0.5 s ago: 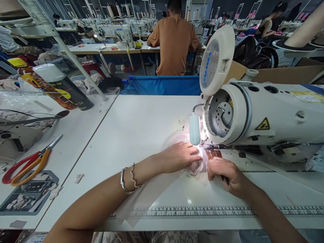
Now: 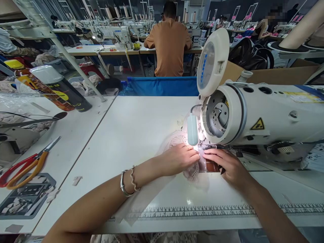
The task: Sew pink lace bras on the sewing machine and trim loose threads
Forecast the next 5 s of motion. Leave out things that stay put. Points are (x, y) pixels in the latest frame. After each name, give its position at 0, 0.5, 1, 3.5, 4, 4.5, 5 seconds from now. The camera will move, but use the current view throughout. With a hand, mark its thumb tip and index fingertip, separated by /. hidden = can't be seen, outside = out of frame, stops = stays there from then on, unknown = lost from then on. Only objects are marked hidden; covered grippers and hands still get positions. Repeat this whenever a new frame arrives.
pink lace bra: (188, 157) (188, 155) (184, 147) (176, 127) (176, 125) (170, 135) (175, 212)
red and black thread snips: (222, 171) (220, 173) (220, 173) hidden (259, 149) (230, 168) (193, 193)
left hand: (191, 156)/(192, 162) (193, 155)/(194, 158) (186, 153)/(188, 162) (190, 147)/(192, 143) (189, 147)/(190, 145) (157, 142)/(163, 142) (171, 198)/(173, 183)
right hand: (221, 161)/(204, 159) (221, 161)/(203, 158) (221, 161)/(207, 165) (221, 139)/(213, 145) (246, 146)/(243, 152) unknown

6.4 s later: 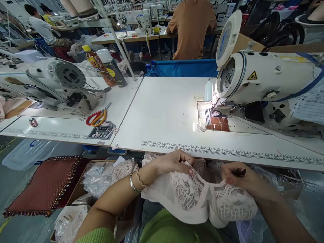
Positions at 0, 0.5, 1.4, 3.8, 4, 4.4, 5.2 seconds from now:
pink lace bra: (202, 199) (203, 198) (202, 196) hidden hidden (204, 134) (204, 138)
red and black thread snips: (238, 173) (242, 177) (237, 175) (253, 140) stops
left hand: (199, 176)/(179, 168) (200, 169)/(181, 166) (200, 178)/(182, 168) unknown
right hand: (224, 177)/(237, 180) (231, 177)/(241, 186) (227, 179)/(233, 185) unknown

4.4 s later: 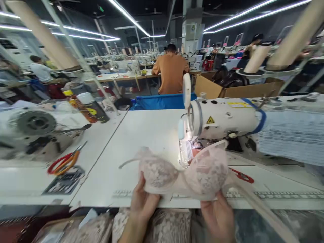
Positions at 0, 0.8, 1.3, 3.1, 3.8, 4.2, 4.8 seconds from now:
pink lace bra: (183, 177) (185, 181) (186, 181) (170, 193) (172, 191) (173, 189) (172, 187)
left hand: (144, 174)/(152, 168) (145, 173)/(153, 163) (144, 174)/(155, 162) (112, 206)/(118, 206) (158, 197)/(169, 179) (158, 196)/(167, 181) (162, 195)/(167, 173)

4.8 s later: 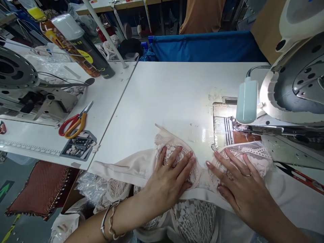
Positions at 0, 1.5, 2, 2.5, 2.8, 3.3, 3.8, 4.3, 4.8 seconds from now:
pink lace bra: (202, 175) (204, 175) (202, 172) (185, 171) (250, 224) outside outside outside outside
left hand: (189, 181)/(198, 160) (189, 181)/(198, 161) (189, 177)/(187, 153) (198, 196)/(206, 180) outside/(246, 230) outside outside outside outside

